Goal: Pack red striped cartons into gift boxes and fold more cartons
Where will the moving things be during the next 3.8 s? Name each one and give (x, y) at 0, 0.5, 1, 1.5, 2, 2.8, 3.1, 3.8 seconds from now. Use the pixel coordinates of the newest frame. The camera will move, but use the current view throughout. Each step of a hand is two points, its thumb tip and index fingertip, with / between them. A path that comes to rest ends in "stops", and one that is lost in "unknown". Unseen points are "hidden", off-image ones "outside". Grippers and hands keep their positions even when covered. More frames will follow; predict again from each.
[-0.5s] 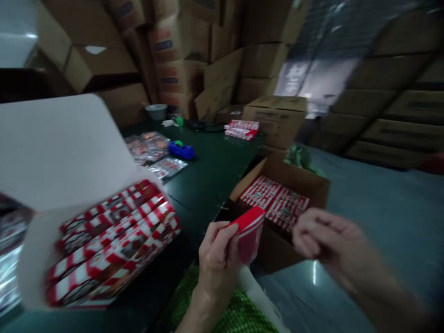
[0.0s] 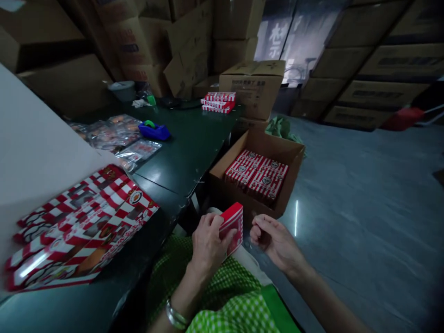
red striped carton: (230, 228) (234, 218) (248, 222) (232, 228) (217, 220) (226, 108) (218, 115) (218, 124)
left hand: (226, 225)/(224, 223) (226, 223)/(227, 227) (238, 231)/(246, 227) (220, 227)/(230, 220) (194, 225)/(196, 206) (208, 104)/(210, 101) (199, 117)/(202, 111) (206, 114)/(207, 111)
right hand: (257, 218)/(256, 226) (238, 219)/(240, 229) (243, 223)/(249, 236) (248, 216)/(252, 212) (239, 217)/(219, 196) (242, 100)/(242, 101) (236, 119)/(228, 113) (230, 124)/(233, 133)

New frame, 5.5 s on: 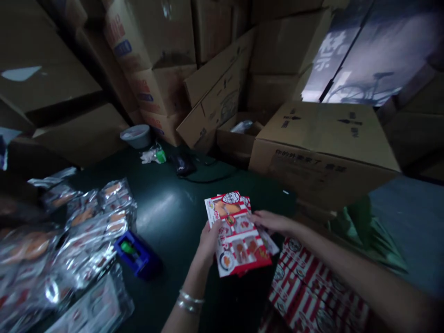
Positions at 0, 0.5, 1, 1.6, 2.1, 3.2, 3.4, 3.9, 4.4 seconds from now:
stack of red striped cartons: (238, 234) outside outside outside outside outside outside outside outside
left hand: (220, 219)/(221, 220) outside/(199, 301) outside outside outside outside outside outside outside
right hand: (244, 217)/(245, 224) outside/(256, 311) outside outside outside outside outside outside outside

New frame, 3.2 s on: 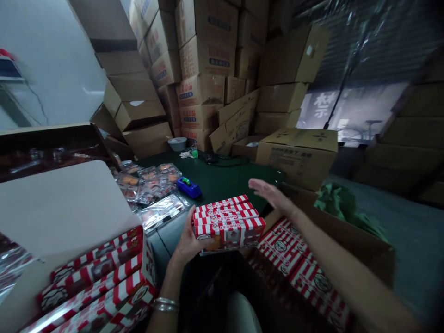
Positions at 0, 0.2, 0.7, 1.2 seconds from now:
right hand: (252, 190)/(236, 184) (261, 201)/(236, 197) (242, 231)/(242, 200) (253, 224)/(239, 201)

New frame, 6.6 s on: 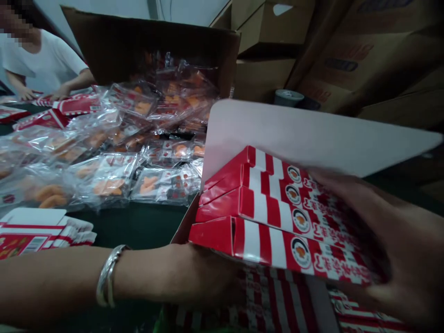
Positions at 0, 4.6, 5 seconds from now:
red striped gift box with white-lined lid: (267, 268) (250, 237) (250, 237)
stack of red striped cartons: (284, 217) (265, 222) (255, 219)
left hand: (244, 292)/(257, 255) (258, 278)/(277, 211) (275, 289)/(264, 211)
right hand: (316, 247)/(307, 176) (309, 309)/(298, 253) (266, 240)/(267, 213)

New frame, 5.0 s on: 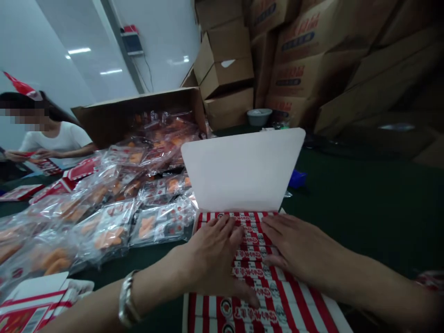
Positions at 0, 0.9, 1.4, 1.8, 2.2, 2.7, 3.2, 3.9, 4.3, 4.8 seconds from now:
red striped gift box with white-lined lid: (250, 259) (242, 256) (243, 259) (244, 253) (245, 258) (236, 236) (243, 265) (239, 264) (240, 272) (243, 273)
stack of red striped cartons: (246, 236) (231, 224) (231, 224) (231, 224) hidden hidden hidden hidden hidden hidden
left hand: (264, 302)/(249, 225) (185, 254)/(195, 235) (196, 255)/(204, 258) (200, 242)/(200, 208) (201, 242)/(201, 222) unknown

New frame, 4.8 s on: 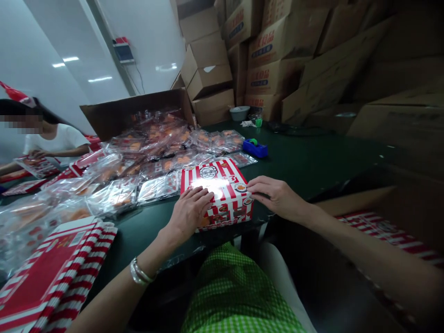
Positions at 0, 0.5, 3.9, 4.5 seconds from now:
red striped gift box with white-lined lid: (216, 191) (215, 195) (216, 182) (214, 182)
left hand: (209, 203)/(214, 195) (202, 208)/(208, 200) (208, 206)/(212, 200) (209, 203)/(219, 194)
right hand: (252, 194)/(247, 196) (241, 201)/(240, 202) (269, 146)/(268, 151) (231, 200)/(221, 195)

